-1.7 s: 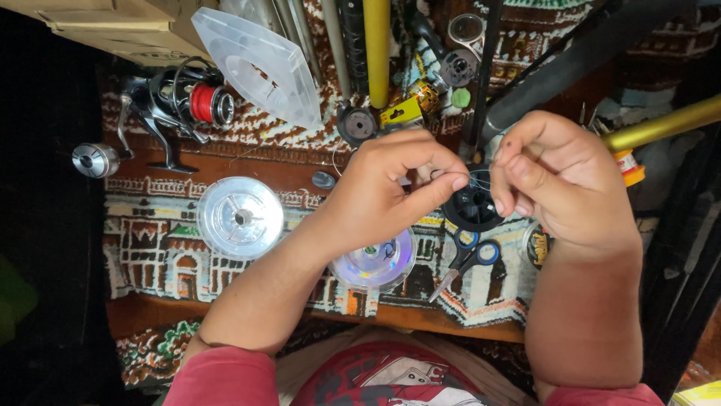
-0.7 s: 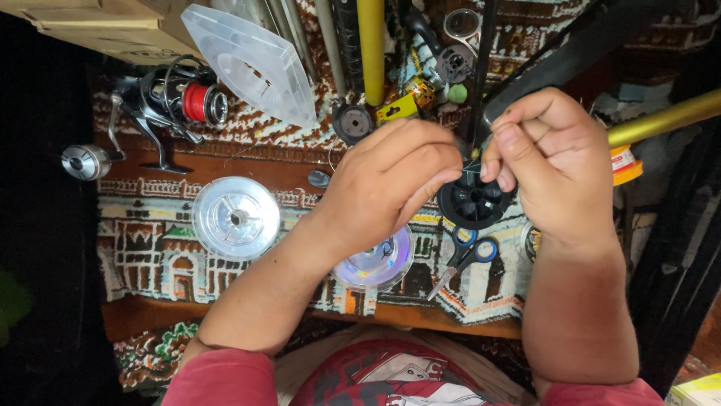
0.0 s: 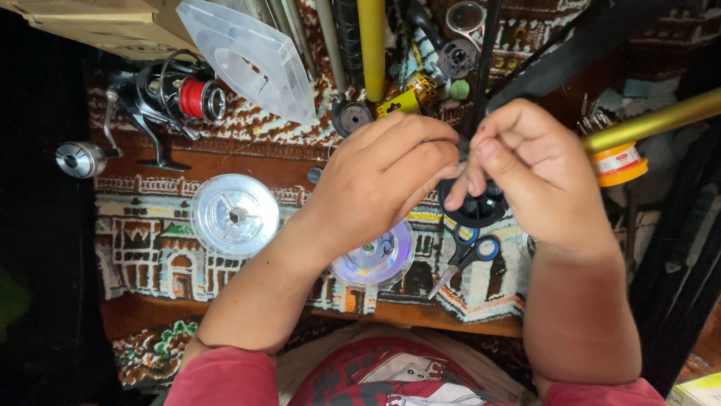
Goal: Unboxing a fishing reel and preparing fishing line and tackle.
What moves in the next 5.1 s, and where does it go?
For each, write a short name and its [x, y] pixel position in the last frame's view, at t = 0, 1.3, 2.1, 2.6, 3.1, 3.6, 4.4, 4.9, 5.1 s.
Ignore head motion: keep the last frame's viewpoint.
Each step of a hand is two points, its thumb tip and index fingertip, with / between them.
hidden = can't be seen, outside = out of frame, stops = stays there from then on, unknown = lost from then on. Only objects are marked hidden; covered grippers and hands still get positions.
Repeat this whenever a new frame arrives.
thin clear fishing line: [465, 158] [460, 148] [439, 141] [461, 138] [468, 143] [461, 144] [442, 132] stops
left hand: [452, 170]/[454, 156] [440, 158]/[438, 161] [422, 142]/[424, 147] [445, 157]/[439, 151] [454, 184]/[462, 171] [448, 158]/[444, 157] [422, 133]/[427, 136] [419, 128]/[423, 131] [420, 130]/[423, 130]
right hand: [480, 150]/[480, 143] [476, 134]/[481, 117] [435, 154]/[450, 149] [480, 131]/[492, 121] [472, 131]/[477, 126] [474, 135]/[482, 122] [425, 153]/[445, 143] [428, 155]/[435, 153] [443, 167]/[448, 162]

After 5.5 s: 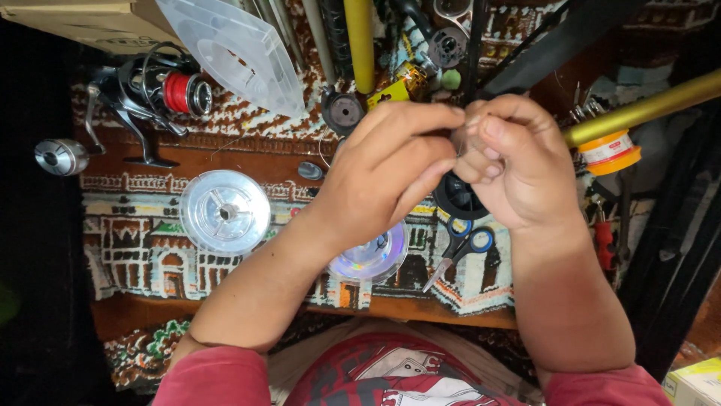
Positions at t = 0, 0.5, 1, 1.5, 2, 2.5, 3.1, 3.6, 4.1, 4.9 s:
thin clear fishing line: [462, 122] [471, 140] [455, 134] [439, 124] [438, 124] [459, 125] [471, 132] [461, 139] [441, 133] [474, 131]
left hand: [452, 168]/[451, 151] [455, 174]/[459, 163] [430, 140]/[432, 137] [419, 123]/[419, 126] [413, 120]/[418, 121] [430, 134]/[433, 129] [456, 174]/[458, 166] [433, 143]/[438, 138] [433, 136]/[434, 133] [461, 176]/[460, 170]
right hand: [489, 127]/[485, 123] [484, 123]/[475, 131] [490, 122]/[480, 109] [437, 144]/[439, 140] [421, 144]/[424, 140] [481, 121]/[494, 113] [477, 113]/[486, 104] [482, 134]/[486, 115] [433, 149]/[448, 136] [478, 108]/[487, 104]

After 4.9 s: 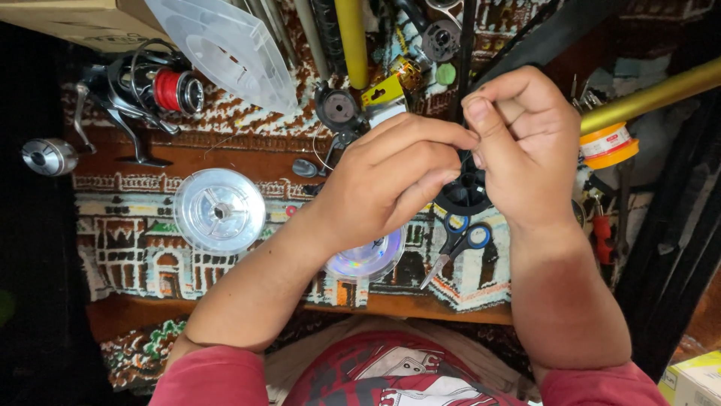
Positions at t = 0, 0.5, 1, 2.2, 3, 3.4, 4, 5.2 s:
thin clear fishing line: [470, 130] [457, 133] [433, 122] [469, 133] [437, 120] [458, 126] [461, 134] [460, 122]
left hand: [457, 175]/[455, 169] [428, 138]/[431, 133] [418, 125]/[421, 125] [454, 172]/[455, 163] [425, 126]/[427, 120] [432, 138]/[436, 132] [446, 153]/[444, 144] [432, 133]/[436, 127]
right hand: [475, 106]/[483, 103] [479, 128]/[487, 114] [442, 142]/[431, 130] [473, 106]/[478, 102] [431, 147]/[442, 125] [476, 117]/[488, 108] [469, 110]/[477, 101] [481, 106]/[496, 99]

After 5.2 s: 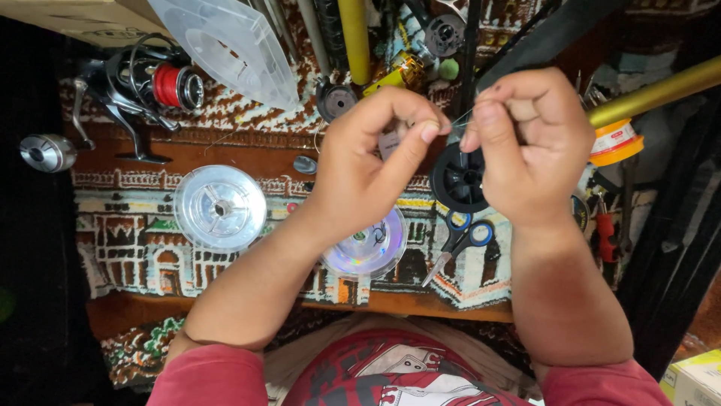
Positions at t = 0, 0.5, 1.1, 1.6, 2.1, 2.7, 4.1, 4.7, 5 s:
thin clear fishing line: [460, 121] [460, 134] [430, 116] [451, 116] [462, 121] [446, 127] [435, 117] [459, 124] [448, 121]
left hand: [432, 132]/[436, 126] [442, 148]/[445, 138] [418, 118]/[419, 112] [423, 124]/[424, 117] [450, 161]/[452, 152] [434, 134]/[432, 131] [417, 115]/[416, 109] [447, 152]/[445, 146] [436, 132]/[435, 126]
right hand: [481, 105]/[496, 98] [469, 113]/[475, 101] [429, 128]/[434, 117] [465, 117]/[477, 110] [468, 109]/[472, 100] [456, 121]/[460, 98] [444, 119]/[455, 120] [467, 113]/[465, 105] [459, 113]/[462, 101]

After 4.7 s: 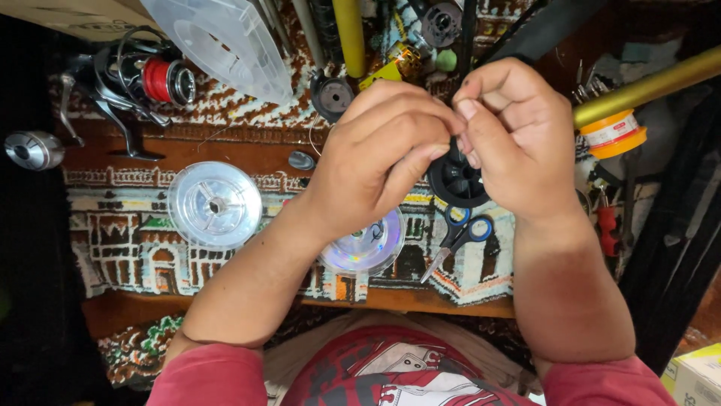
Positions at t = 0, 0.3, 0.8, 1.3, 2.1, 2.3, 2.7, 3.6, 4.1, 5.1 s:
thin clear fishing line: [460, 120] [447, 117] [446, 112] [447, 111] [459, 106] [451, 112] [452, 110] [462, 121] [457, 124] [465, 126]
left hand: [447, 149]/[445, 142] [435, 128]/[435, 122] [419, 114]/[419, 108] [422, 114]/[422, 107] [450, 147]/[452, 138] [443, 132]/[446, 120] [430, 126]/[432, 116] [446, 143]/[430, 137] [443, 138]/[444, 117] [455, 162]/[446, 165]
right hand: [467, 109]/[466, 100] [459, 109]/[463, 97] [459, 130]/[483, 73] [469, 108]/[471, 99] [466, 98]/[471, 87] [461, 100]/[466, 88] [465, 101]/[471, 91] [482, 94]/[486, 85] [480, 96]/[483, 86] [466, 110]/[464, 101]

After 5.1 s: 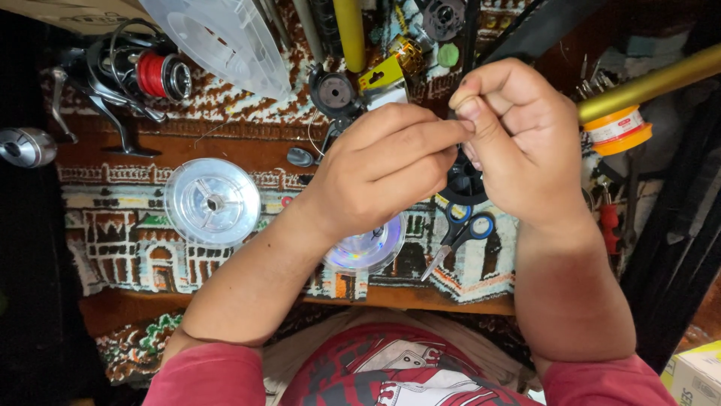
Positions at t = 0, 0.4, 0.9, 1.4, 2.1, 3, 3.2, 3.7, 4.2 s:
thin clear fishing line: [464, 122] [458, 130] [439, 113] [436, 112] [435, 105] [434, 96] stops
left hand: [453, 159]/[444, 162] [453, 155]/[445, 159] [424, 130]/[411, 126] [420, 125]/[407, 121] [418, 124]/[408, 119] [405, 102]/[396, 106] [404, 103]/[395, 105] stops
right hand: [465, 105]/[463, 96] [459, 112]/[458, 101] [467, 126]/[480, 77] [466, 117]/[477, 74] [457, 106]/[483, 70] [453, 109]/[453, 97] [452, 110]/[452, 96] [449, 105]/[454, 92] [444, 106]/[451, 93]

